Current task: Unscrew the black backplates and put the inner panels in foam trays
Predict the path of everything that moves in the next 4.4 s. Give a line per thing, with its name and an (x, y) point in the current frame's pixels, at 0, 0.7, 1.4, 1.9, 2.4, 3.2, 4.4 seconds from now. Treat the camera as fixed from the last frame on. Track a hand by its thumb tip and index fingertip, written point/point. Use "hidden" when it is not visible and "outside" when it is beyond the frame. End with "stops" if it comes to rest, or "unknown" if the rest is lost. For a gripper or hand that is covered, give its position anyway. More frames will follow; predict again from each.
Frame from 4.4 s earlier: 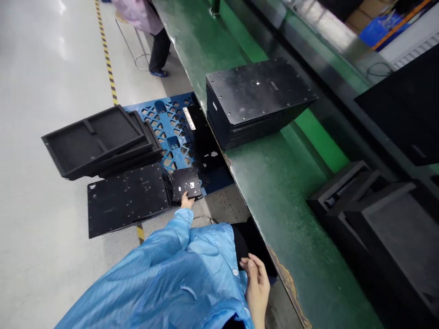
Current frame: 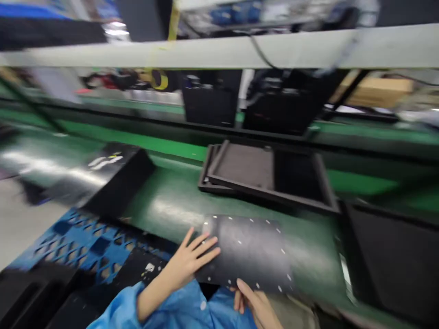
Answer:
black backplate with silver studs: (246, 253) (248, 244) (254, 244) (255, 245) (256, 246) (256, 247) (258, 210)
slim metal pry tool: (345, 271) (349, 266) (316, 325) (291, 312) (285, 305) (283, 296) (326, 257)
left hand: (206, 265)/(220, 253) (227, 271)/(231, 242) (274, 239)/(273, 217) (281, 241)/(282, 221) (281, 241)/(281, 222) (282, 242)/(284, 224) (267, 201)/(276, 201)
right hand: (240, 278)/(239, 312) (343, 283)/(356, 288) outside (289, 325)/(276, 312) (283, 317)/(271, 304) (284, 315)/(276, 292) (311, 271)/(318, 252)

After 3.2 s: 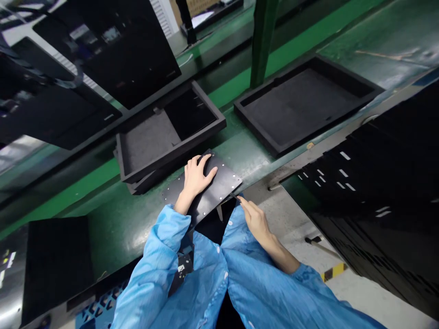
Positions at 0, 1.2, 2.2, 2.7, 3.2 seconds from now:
black backplate with silver studs: (205, 187) (170, 166) (165, 168) (164, 167) (180, 190)
slim metal pry tool: (238, 197) (234, 153) (217, 161) (205, 166) (205, 166)
inner panel with flex cable: hidden (183, 197) (173, 158) (185, 93) (175, 114)
left hand: (215, 168)/(209, 155) (160, 156)/(170, 148) (155, 150)/(165, 140) (157, 153)/(168, 144) (189, 183)/(193, 175)
right hand: (244, 206)/(237, 198) (231, 170)/(231, 154) (184, 147)/(190, 142) (185, 84)/(190, 73) (194, 118)/(202, 109)

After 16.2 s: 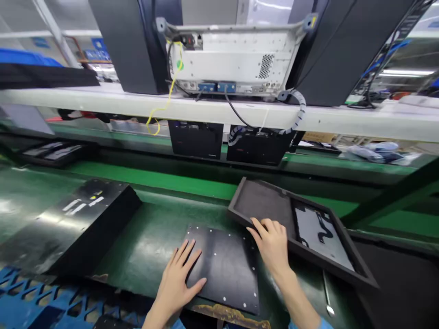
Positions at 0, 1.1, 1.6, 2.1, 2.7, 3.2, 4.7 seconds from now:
black backplate with silver studs: (222, 268) (219, 262) (228, 280) (272, 301) (278, 294) (279, 295) (291, 287)
slim metal pry tool: (327, 292) (314, 267) (306, 293) outside outside outside outside
dark gray foam tray: (298, 228) (226, 207) stops
left hand: (199, 275)/(201, 250) (203, 293)/(202, 253) (215, 321)/(215, 281) outside/(257, 291) (313, 284)/(299, 260) (311, 284)/(298, 260) (304, 313)/(316, 307)
right hand: (251, 227)/(250, 220) (313, 281)/(319, 281) (314, 314)/(314, 318) outside outside outside outside

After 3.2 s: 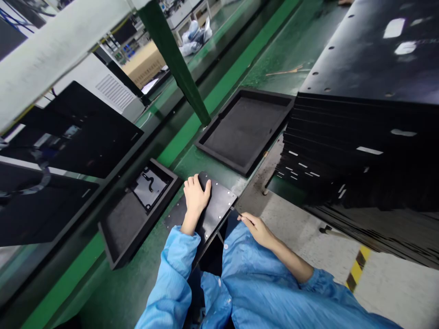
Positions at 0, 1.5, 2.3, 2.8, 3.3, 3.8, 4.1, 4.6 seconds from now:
black backplate with silver studs: (202, 208) (189, 206) (164, 199) (170, 203) (166, 192) (188, 214) (195, 213) (194, 210)
black slotted base frame: hidden hidden (196, 215) (209, 212) (198, 214) (206, 223) hidden hidden
slim metal pry tool: (238, 213) (234, 207) (200, 216) (215, 202) (230, 188) (234, 186) (234, 186) (239, 184)
left hand: (208, 181)/(198, 175) (199, 211)/(206, 196) (151, 182)/(160, 175) (171, 202)/(177, 195) (159, 186)/(160, 183) (193, 222)/(199, 207) (203, 231)/(209, 215) (212, 232)/(217, 220)
right hand: (242, 217)/(238, 221) (244, 209)/(247, 212) (202, 218)/(206, 208) (220, 198)/(230, 195) (228, 196)/(230, 190) (233, 194)/(232, 190) (234, 193)/(233, 190) (241, 190)/(238, 188)

